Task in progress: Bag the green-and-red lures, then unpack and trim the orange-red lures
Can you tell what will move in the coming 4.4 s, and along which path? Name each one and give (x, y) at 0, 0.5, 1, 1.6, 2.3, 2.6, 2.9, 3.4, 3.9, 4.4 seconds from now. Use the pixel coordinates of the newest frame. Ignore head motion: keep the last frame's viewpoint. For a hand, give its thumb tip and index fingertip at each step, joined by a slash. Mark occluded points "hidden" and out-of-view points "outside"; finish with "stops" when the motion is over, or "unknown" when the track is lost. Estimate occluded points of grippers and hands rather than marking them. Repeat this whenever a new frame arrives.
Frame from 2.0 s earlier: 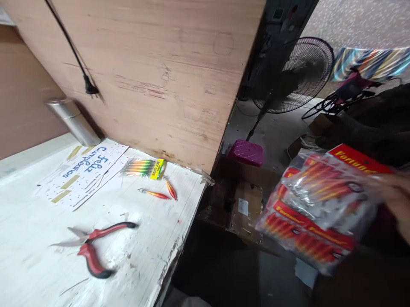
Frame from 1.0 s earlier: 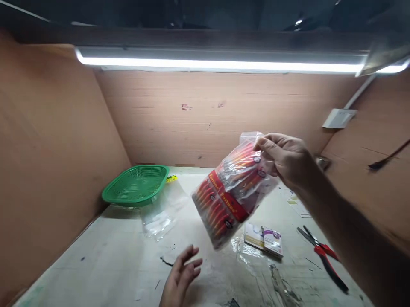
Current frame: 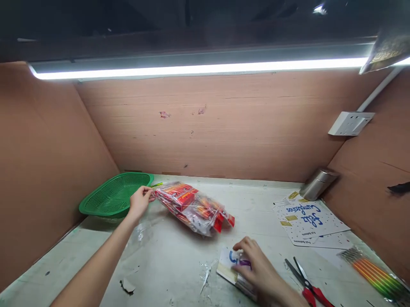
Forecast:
large clear bag of lure packs: (191, 207) (185, 211) (153, 217) stops
stack of small printed cards: (237, 269) (278, 263) (250, 251) stops
red-topped lure packet: hidden (216, 235) (216, 250) (212, 286) (229, 259) (243, 260) (231, 265) (235, 237) (233, 212) (262, 225)
red-topped lure packet: hidden hidden hidden hidden hidden hidden hidden hidden (193, 223) (198, 234)
left hand: (156, 185)/(153, 189) (198, 230)/(199, 223) (182, 259)/(184, 236) (199, 291)/(197, 264) (184, 267)/(187, 281) (211, 268)/(204, 251) (208, 252)/(214, 268) (152, 226)/(155, 228) (171, 238)/(179, 231) (184, 246)/(193, 236)
right hand: (235, 267)/(232, 256) (240, 255)/(240, 243) (228, 261)/(223, 265) (232, 279)/(235, 285) (257, 250)/(259, 257) (261, 246)/(265, 253) (243, 243)/(242, 246) (240, 222)/(241, 232) (237, 198)/(242, 209) (271, 224)/(280, 233)

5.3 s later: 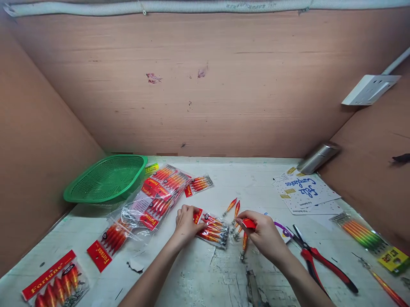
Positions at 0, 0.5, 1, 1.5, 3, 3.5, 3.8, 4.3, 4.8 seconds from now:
red-topped lure packet: (247, 224) (242, 226) (252, 254) (266, 232) (284, 206) (259, 236) (248, 236) (254, 219) (237, 213)
red-topped lure packet: (211, 229) (213, 236) (210, 230) (215, 238) hidden hidden hidden hidden hidden
red-topped lure packet: (199, 184) (199, 184) (199, 184) (199, 184) (200, 182) (216, 216) (217, 223) (227, 219) (213, 213)
left hand: (204, 224)/(201, 214) (204, 238)/(204, 230) (197, 244)/(203, 244) (196, 262)/(211, 257) (199, 189)/(195, 186) (200, 196)/(201, 201) (201, 198)/(201, 203) (228, 231)/(223, 214) (197, 207)/(190, 198)
right hand: (236, 218)/(236, 225) (240, 226)/(229, 224) (236, 243)/(232, 236) (249, 224)/(251, 235) (278, 199)/(287, 203) (239, 216)/(233, 207) (238, 217)/(238, 225) (256, 187)/(255, 196) (236, 193)/(238, 199)

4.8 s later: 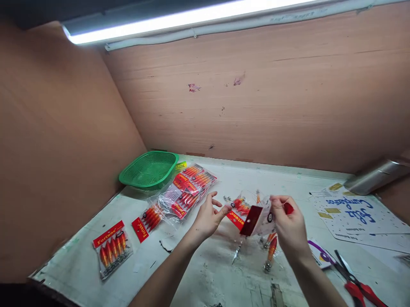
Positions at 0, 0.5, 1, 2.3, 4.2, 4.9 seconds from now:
red-topped lure packet: (266, 218) (265, 196) (256, 243) (293, 283) hidden (269, 281)
red-topped lure packet: (240, 213) (234, 205) hidden hidden hidden hidden
red-topped packet of large lures: (113, 249) (110, 250) (147, 227) (242, 268) hidden hidden
red-topped lure packet: (147, 222) (147, 222) (147, 222) (147, 222) (148, 223) (200, 252)
left hand: (223, 206)/(216, 197) (117, 229)/(101, 235) (138, 214)/(139, 216) (233, 303)/(241, 302) (148, 214)/(139, 215) (183, 227)/(181, 230)
right hand: (266, 198)/(267, 205) (266, 175)/(276, 184) (249, 209)/(257, 213) (257, 238)/(244, 232) unknown

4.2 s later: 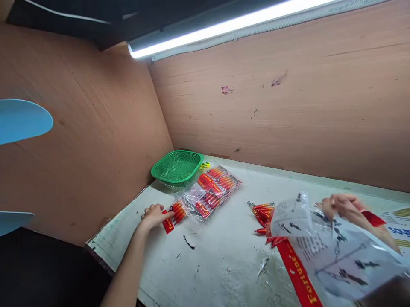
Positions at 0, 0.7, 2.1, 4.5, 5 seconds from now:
red-topped lure packet: hidden (319, 304) outside (306, 273) (272, 286)
red-topped lure packet: (174, 215) (232, 253) (252, 262) hidden hidden
red-topped lure packet: hidden hidden hidden (178, 223) (254, 228)
left hand: (175, 206)/(167, 207) (216, 225)/(212, 227) (256, 257)/(245, 238) (168, 213)/(165, 217) (217, 227)/(227, 221)

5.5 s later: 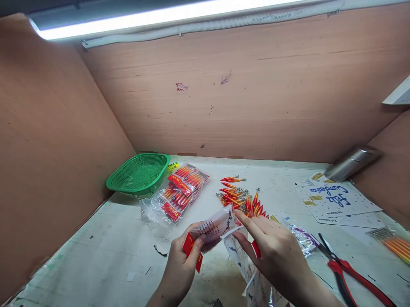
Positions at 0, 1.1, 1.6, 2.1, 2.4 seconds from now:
red-topped lure packet: (253, 269) (235, 270) (252, 259) (267, 249) (276, 243)
red-topped lure packet: (210, 233) (221, 207) hidden hidden hidden
red-topped lure packet: hidden hidden hidden (163, 216) (129, 220)
left hand: (208, 235)/(210, 224) (222, 204)/(218, 209) (161, 211)/(157, 215) (162, 204)/(158, 212) (112, 217)/(109, 222)
right hand: (241, 230)/(235, 212) (230, 220)/(232, 227) unknown

